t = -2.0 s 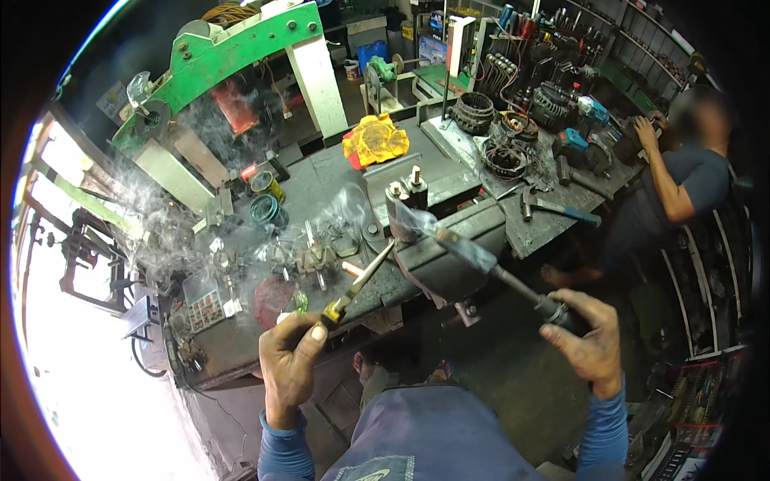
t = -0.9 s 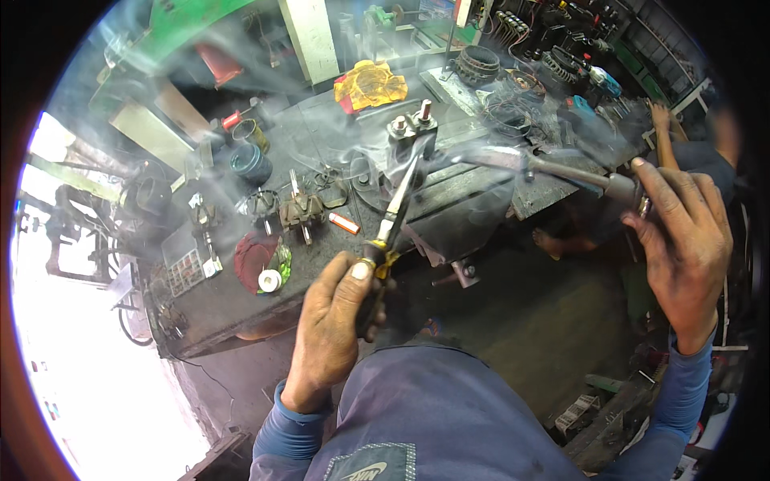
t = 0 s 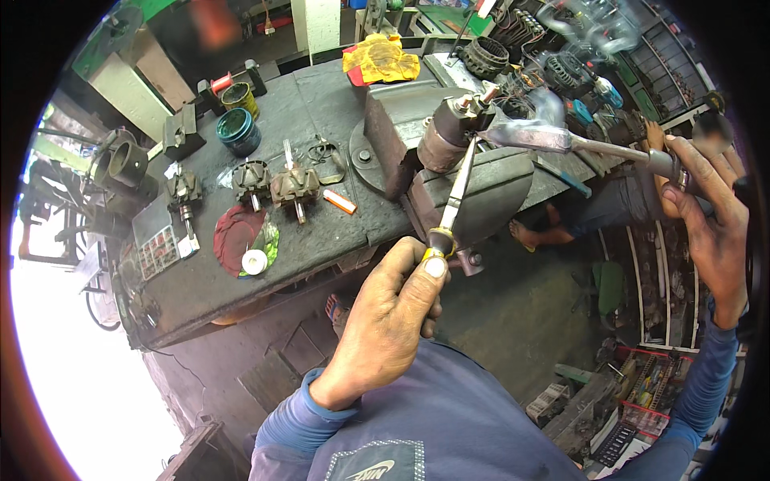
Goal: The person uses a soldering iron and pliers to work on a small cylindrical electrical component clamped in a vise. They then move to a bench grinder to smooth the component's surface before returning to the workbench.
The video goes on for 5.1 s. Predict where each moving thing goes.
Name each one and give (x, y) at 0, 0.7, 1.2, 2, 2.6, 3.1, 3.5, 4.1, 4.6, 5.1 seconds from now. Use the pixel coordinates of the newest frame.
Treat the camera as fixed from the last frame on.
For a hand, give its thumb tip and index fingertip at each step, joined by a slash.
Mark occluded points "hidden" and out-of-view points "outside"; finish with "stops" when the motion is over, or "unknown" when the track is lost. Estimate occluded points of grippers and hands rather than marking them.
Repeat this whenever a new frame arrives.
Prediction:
yellow-handled needle-nose pliers: (445, 226) (445, 229) (433, 245) (397, 233) (401, 229) (393, 196) (410, 194) (433, 179) (430, 177) (453, 154)
large soldering iron: (602, 148) (601, 147) (596, 173) (601, 211) (602, 207) (589, 199) (583, 192) stops
left hand: (438, 260)/(446, 269) (435, 264)/(443, 276) (418, 277)/(422, 295) (374, 270)/(378, 261) (374, 271)/(378, 263) (372, 256)/(365, 213) (388, 255)/(384, 208) (406, 248)/(413, 192) (386, 250)/(406, 191) (416, 202)/(445, 146)
right hand: (686, 188)/(679, 137) (694, 183)/(680, 131) (671, 235)/(678, 184) (660, 270)/(677, 246) (664, 271)/(682, 239) (651, 264)/(667, 235) (648, 258)/(658, 224) stops

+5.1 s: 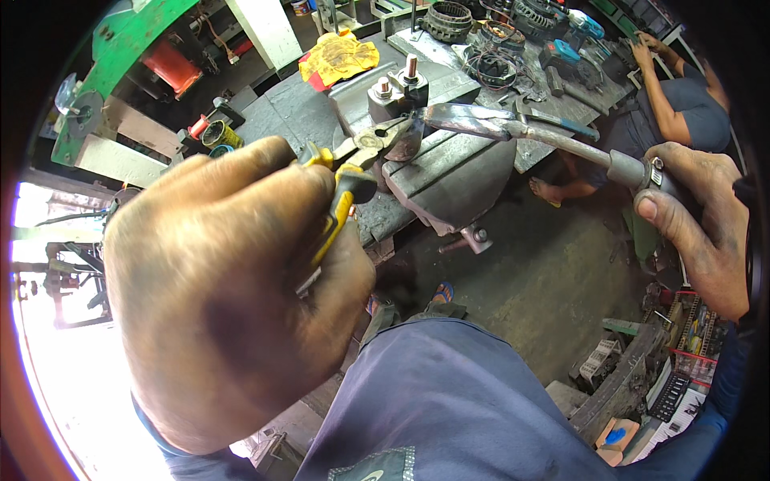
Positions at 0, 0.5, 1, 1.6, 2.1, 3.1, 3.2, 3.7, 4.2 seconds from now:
yellow-handled needle-nose pliers: (343, 165) (366, 147) (374, 119) (381, 96) (308, 79) (273, 211) (282, 215) (303, 215) (316, 220)
large soldering iron: (561, 142) (561, 143) (564, 136) (562, 137) (566, 139) (579, 173) (577, 177) stops
left hand: (319, 227)/(327, 162) (321, 172)/(314, 116) (324, 113)/(284, 67) (312, 66)/(282, 38) (229, 87)/(200, 73) (228, 249)/(252, 226) (237, 256)/(261, 228) (262, 250)/(279, 225) (280, 262)/(289, 229)
right hand: (660, 204)/(667, 155) (654, 208)/(663, 161) (650, 205)/(662, 145) (654, 197)/(662, 143) (661, 209)/(668, 152) (664, 273)/(684, 197) (660, 280)/(680, 205) (658, 273)/(686, 209) (656, 271)/(684, 212)

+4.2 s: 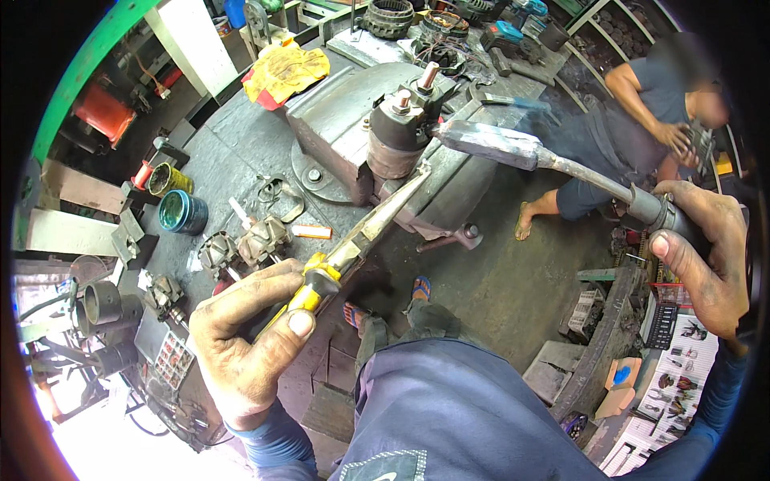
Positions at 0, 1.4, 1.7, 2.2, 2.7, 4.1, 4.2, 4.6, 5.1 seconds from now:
yellow-handled needle-nose pliers: (333, 266) (340, 256) (343, 253) (344, 258) (351, 259) (401, 247) stops
large soldering iron: (582, 173) (585, 174) (583, 176) (582, 173) (577, 169) (563, 95) (565, 89) (562, 76) (569, 89)
left hand: (309, 327)/(299, 282) (321, 318)/(308, 276) (323, 315)/(311, 274) (325, 321)/(315, 280) (338, 323)/(324, 281) (402, 309)/(378, 283) (408, 310)/(382, 282) (417, 305)/(391, 279) (412, 307)/(384, 281)
right hand: (661, 245)/(675, 192) (670, 247)/(682, 187) (672, 250)/(680, 193) (662, 246)/(678, 185) (658, 238)/(672, 181) (678, 123)/(658, 67) (675, 121)/(654, 64) (669, 119)/(645, 61) (670, 128)/(649, 70)

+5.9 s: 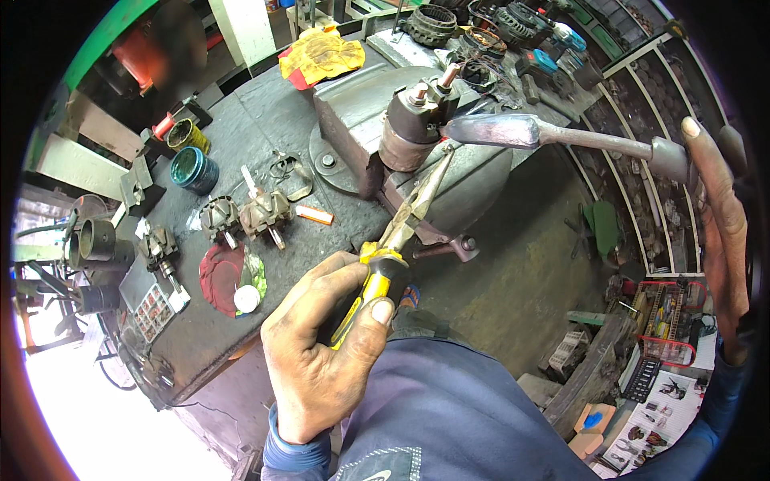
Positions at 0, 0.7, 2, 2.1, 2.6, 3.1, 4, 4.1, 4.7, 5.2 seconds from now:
yellow-handled needle-nose pliers: (391, 243) (371, 259) (370, 258) (367, 257) (336, 251) (339, 231) (422, 119) (427, 113) (561, 55) (498, 31)
large soldering iron: (585, 139) (583, 149) (580, 161) (581, 161) (584, 191) (570, 193) (558, 178) stops
left hand: (384, 308)/(363, 273) (374, 324)/(347, 286) (363, 311)/(345, 275) (358, 311)/(340, 273) (320, 313)/(306, 271) (324, 303)/(301, 253) (436, 145)/(315, 114) (441, 134)/(322, 106) (538, 30)/outside (538, 18)/outside
right hand: (694, 206)/(691, 152) (674, 171)/(685, 132) (692, 231)/(692, 168) (695, 223)/(692, 161) (647, 258)/(661, 204) (629, 262)/(642, 211) (621, 235)/(625, 186) (620, 234)/(624, 186) (618, 234)/(622, 183) (621, 243)/(623, 190)

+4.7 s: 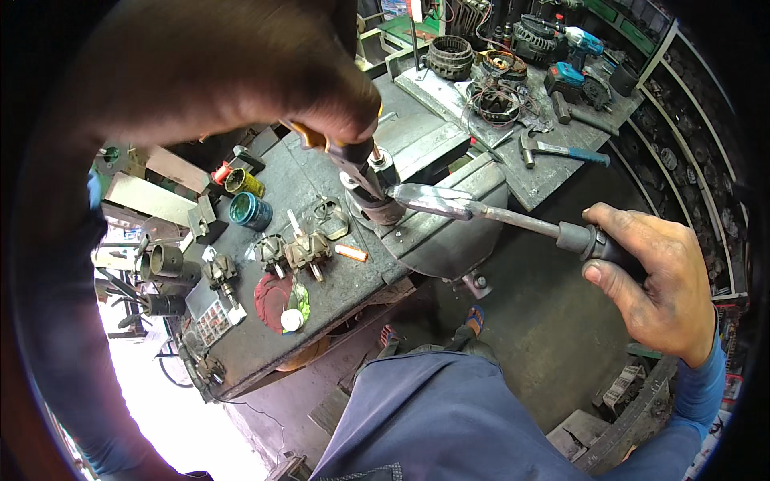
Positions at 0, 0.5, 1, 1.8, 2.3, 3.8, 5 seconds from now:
yellow-handled needle-nose pliers: (345, 147) (335, 130) (326, 141) (292, 128) (221, 210) (337, 281) (341, 276)
large soldering iron: (515, 219) (514, 222) (517, 225) (521, 224) (535, 221) (548, 242) (516, 269)
left hand: (352, 116)/(269, 122) (363, 96)/(320, 105) (367, 94)/(315, 109) (292, 105)/(272, 103) (172, 235)/(191, 219) (324, 296)/(336, 299) (326, 292)/(337, 296)
right hand: (595, 276)/(598, 213) (597, 286)/(601, 222) (598, 285)/(606, 222) (599, 286)/(610, 228) (620, 306)/(640, 225) (616, 358)/(663, 280) (546, 385)/(614, 303)

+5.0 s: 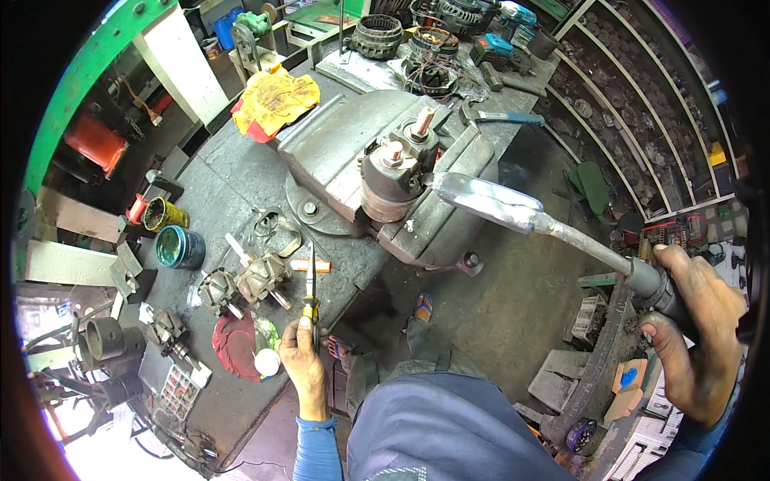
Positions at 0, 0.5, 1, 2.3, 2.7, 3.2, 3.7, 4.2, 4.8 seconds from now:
large soldering iron: (577, 239) (578, 238) (593, 233) (585, 232) (588, 231) (585, 226) stops
right hand: (642, 329)/(670, 250) (642, 316)/(663, 256) (686, 292)/(687, 228) (707, 309)/(700, 238) (712, 311)/(699, 242) (707, 295)/(695, 236) (699, 286)/(698, 228) (699, 286)/(692, 221) (701, 304)/(687, 235)

